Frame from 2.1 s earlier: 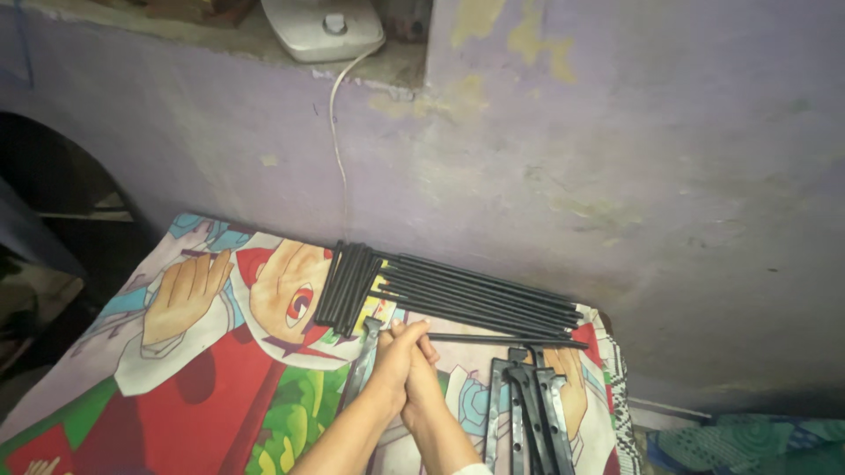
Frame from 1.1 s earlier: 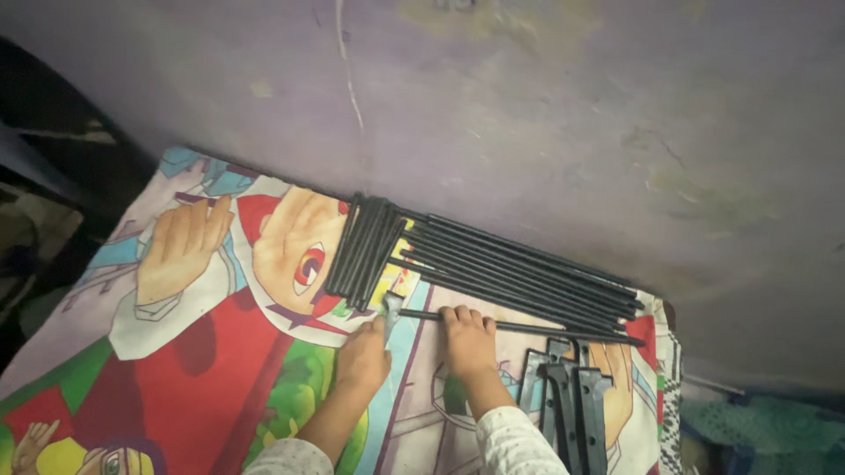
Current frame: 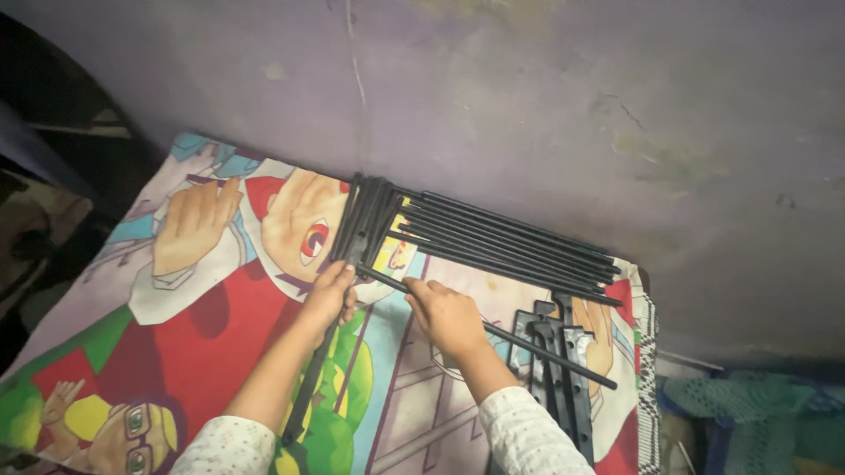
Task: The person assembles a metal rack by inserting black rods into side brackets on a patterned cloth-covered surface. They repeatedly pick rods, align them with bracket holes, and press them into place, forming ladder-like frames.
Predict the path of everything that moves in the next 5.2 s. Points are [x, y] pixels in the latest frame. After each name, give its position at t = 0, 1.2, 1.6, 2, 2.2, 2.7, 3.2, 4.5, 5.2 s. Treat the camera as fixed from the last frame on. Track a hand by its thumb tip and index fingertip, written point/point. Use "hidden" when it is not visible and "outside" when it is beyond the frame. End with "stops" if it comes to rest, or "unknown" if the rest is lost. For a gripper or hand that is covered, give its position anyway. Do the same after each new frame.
black plastic side bracket: [325, 336] [328, 345] [338, 341] [354, 341] [358, 330] [360, 317] [347, 300] [330, 320] [334, 326]
long black rod: [488, 327] [516, 338] [524, 339] [514, 345] [503, 332] [487, 322] [496, 292] [531, 277] [530, 284]
long black rod: hidden hidden hidden hidden [511, 274] [501, 279] [510, 250] [521, 337] [520, 348]
left hand: [351, 270]/[359, 273] [356, 283]/[360, 271] [363, 285]/[368, 276] [368, 293]/[379, 301] [372, 289]/[384, 296] [375, 283]/[383, 289] [358, 268]/[371, 275] [335, 254]/[364, 262] [344, 254]/[360, 253]
right hand: [409, 299]/[409, 283] [419, 304]/[421, 290] [426, 296]/[425, 291] [445, 281]/[443, 287] [467, 278]/[465, 268] [455, 277]/[460, 260] [474, 241]/[466, 215] [435, 331]/[433, 310] [434, 330]/[428, 319]

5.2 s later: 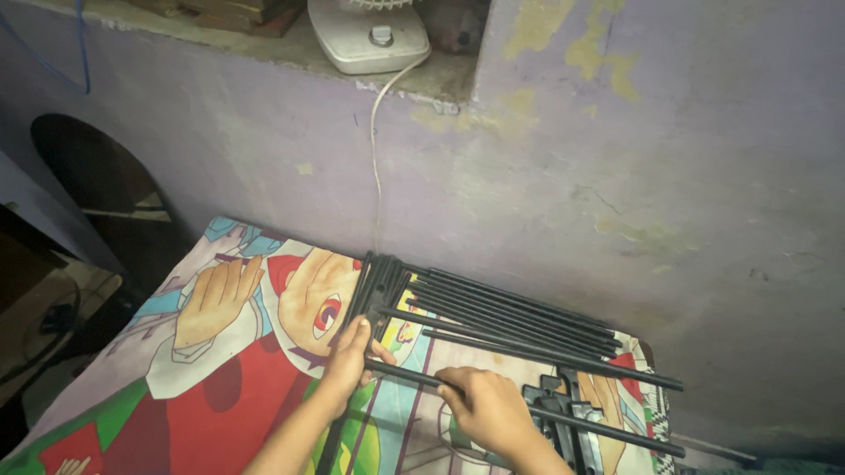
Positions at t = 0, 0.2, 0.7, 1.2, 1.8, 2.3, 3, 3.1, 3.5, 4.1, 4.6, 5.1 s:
black plastic side bracket: [350, 389] [354, 380] [354, 351] [354, 339] [356, 349] [351, 355] [355, 344] [356, 341] [360, 324] [366, 318] [349, 321] [347, 333]
long black rod: [531, 347] [543, 342] [529, 293] [517, 282] [518, 270] [513, 272] [520, 291] [506, 280] [508, 258] [510, 255] [497, 236] [505, 226]
long black rod: [523, 408] [535, 401] [526, 348] [515, 329] [522, 320] [514, 322] [513, 342] [492, 328] [508, 307] [513, 301] [503, 283] [515, 280]
long black rod: [523, 355] [523, 355] [522, 357] [522, 358] [478, 375] [502, 380] [507, 398] [499, 381] [511, 365] [518, 360] [513, 343] [528, 343]
long black rod: hidden hidden hidden hidden hidden hidden hidden hidden [508, 331] [512, 335] [481, 361] [473, 401]
left hand: [362, 321]/[375, 319] [370, 327]/[377, 329] [358, 321]/[366, 355] [355, 313]/[366, 346] [353, 311]/[364, 346] [348, 312]/[361, 350] [358, 310]/[365, 346] [357, 310]/[366, 345] [353, 301]/[367, 333] [358, 298]/[371, 329] [341, 292]/[355, 326] [337, 294]/[354, 331]
right hand: [443, 392]/[438, 381] [450, 380]/[447, 367] [454, 387]/[438, 369] [478, 356]/[471, 339] [433, 382]/[419, 360] [437, 385]/[424, 367] [424, 380]/[418, 374] [428, 380]/[418, 362] [471, 386]/[460, 358] [487, 343]/[487, 325] [472, 379]/[467, 362] [459, 418]/[455, 395]

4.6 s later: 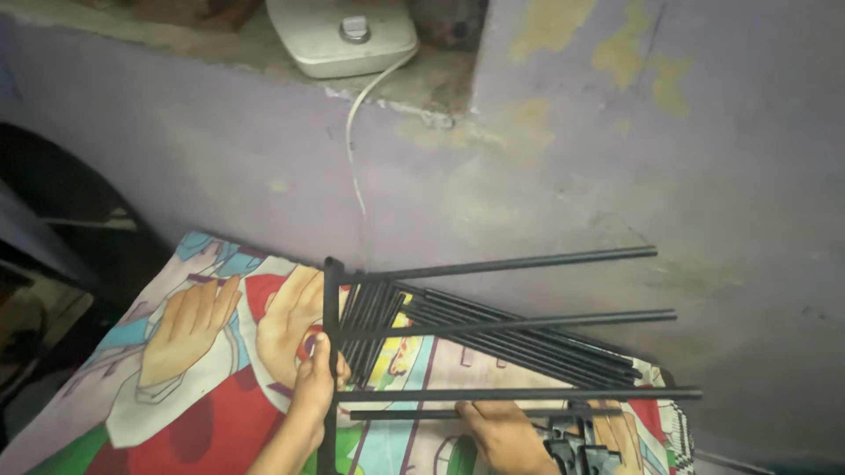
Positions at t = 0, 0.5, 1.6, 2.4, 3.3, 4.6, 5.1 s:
black plastic side bracket: [330, 369] [310, 427] outside [210, 458] [254, 461] [284, 470] [284, 470]
long black rod: [498, 265] [507, 259] [506, 272] [382, 329] [381, 392] [387, 399] [385, 400]
long black rod: [506, 325] [520, 328] [508, 347] [378, 391] [385, 445] [369, 453] [369, 453]
long black rod: [518, 395] [536, 420] [509, 463] [377, 466] outside outside outside
long black rod: [482, 414] outside outside outside hidden hidden hidden
black plastic side bracket: hidden hidden hidden outside [533, 473] [512, 466] [512, 469]
left hand: [320, 335]/[337, 375] [313, 345]/[333, 388] [309, 347]/[331, 389] [218, 393]/[231, 434] [289, 417]/[277, 406] [477, 416]/[483, 410] [478, 414]/[485, 408]
right hand: [472, 429]/[466, 410] outside/[451, 467] outside outside/[553, 463] outside/[539, 451] [514, 447]/[511, 427] [509, 449]/[510, 427]

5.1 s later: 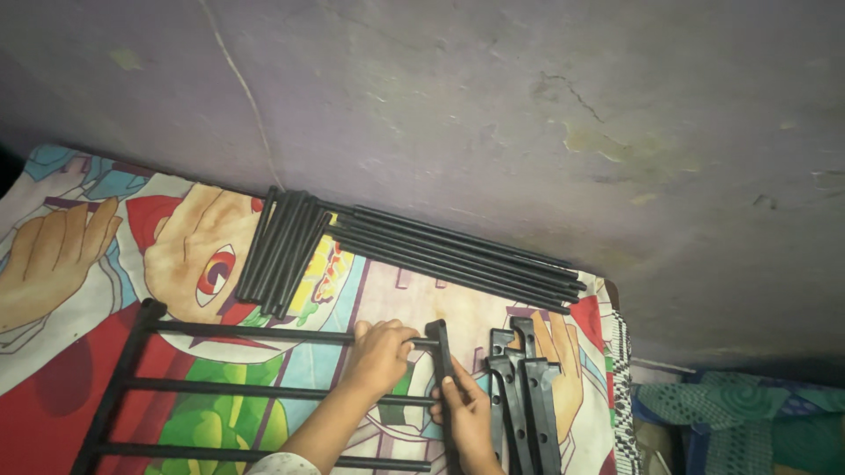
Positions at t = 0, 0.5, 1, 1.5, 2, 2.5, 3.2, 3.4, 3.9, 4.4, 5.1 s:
long black rod: [296, 335] [289, 337] [282, 343] [274, 340] stops
long black rod: [264, 457] [264, 457] [264, 457] [264, 457] [264, 457] [264, 457] [274, 457] [274, 458] [277, 447] [281, 445] [274, 435]
left hand: [409, 346]/[417, 339] [407, 346]/[416, 339] [408, 347]/[416, 339] [407, 406]/[412, 395] [411, 397]/[420, 387] [413, 395]/[425, 382] [418, 456]/[414, 438] [411, 454]/[411, 442] [415, 442]/[415, 432] [416, 443]/[415, 431] [410, 424]/[408, 414]
right hand: [444, 380]/[447, 358] [439, 381]/[446, 355] [436, 377]/[448, 353] [429, 404]/[449, 365] [438, 399]/[450, 361] [453, 386]/[451, 362] [438, 403]/[447, 374] [436, 412]/[449, 381] [447, 402]/[450, 376] [450, 403]/[451, 381] [441, 425]/[450, 390]

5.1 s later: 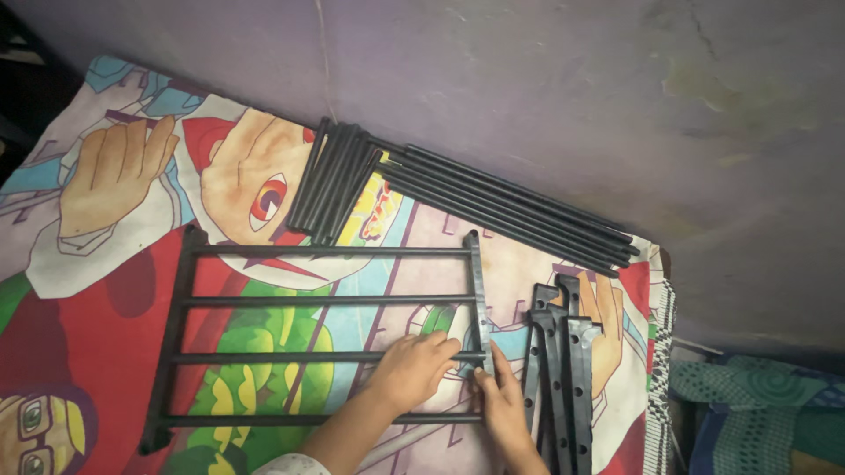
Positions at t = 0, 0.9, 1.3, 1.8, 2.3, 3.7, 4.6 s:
black plastic side bracket: [173, 335] [173, 335] [173, 335] [173, 335] [181, 304] [175, 319] [175, 319]
long black rod: [335, 252] [335, 252] [335, 252] [335, 252] [350, 236] [335, 239] [335, 239]
long black rod: [330, 301] [330, 301] [330, 301] [330, 301] [341, 285] [330, 285] [330, 285]
long black rod: [326, 358] [329, 357] [329, 354] [330, 351] [332, 337] [325, 336] [325, 336]
long black rod: [321, 420] [321, 420] [321, 420] [321, 420] [326, 401] [329, 400] [321, 396]
black plastic side bracket: [483, 334] [485, 332] [487, 329] [486, 327] [490, 326] [489, 320] [481, 316]
left hand: [452, 366]/[451, 357] [452, 365]/[451, 355] [452, 361]/[449, 349] [456, 357]/[453, 346] [460, 354]/[461, 344] [455, 413]/[450, 402] [448, 403]/[441, 396]
right hand: [477, 372]/[486, 341] [489, 353]/[478, 366] [502, 341]/[477, 363] [501, 341]/[476, 364] [500, 341]/[477, 367] [497, 346]/[479, 340] [491, 359]/[476, 353]

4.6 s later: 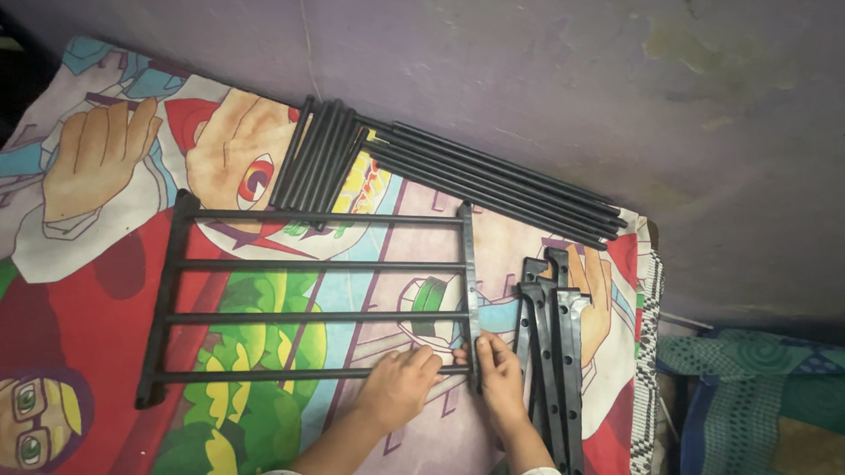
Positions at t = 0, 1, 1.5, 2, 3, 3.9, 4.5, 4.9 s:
left hand: [439, 380]/[433, 373] [441, 369]/[435, 361] [444, 369]/[437, 361] [448, 369]/[437, 360] [453, 367]/[447, 361] [250, 286]/[195, 257] [197, 277]/[168, 278] [192, 255]/[161, 253]
right hand: [481, 337]/[467, 332] [492, 336]/[469, 330] [491, 331]/[465, 329] [494, 331]/[463, 329] [488, 331]/[460, 332] [467, 312]/[471, 300] [469, 310]/[474, 294] [457, 273]/[479, 253]

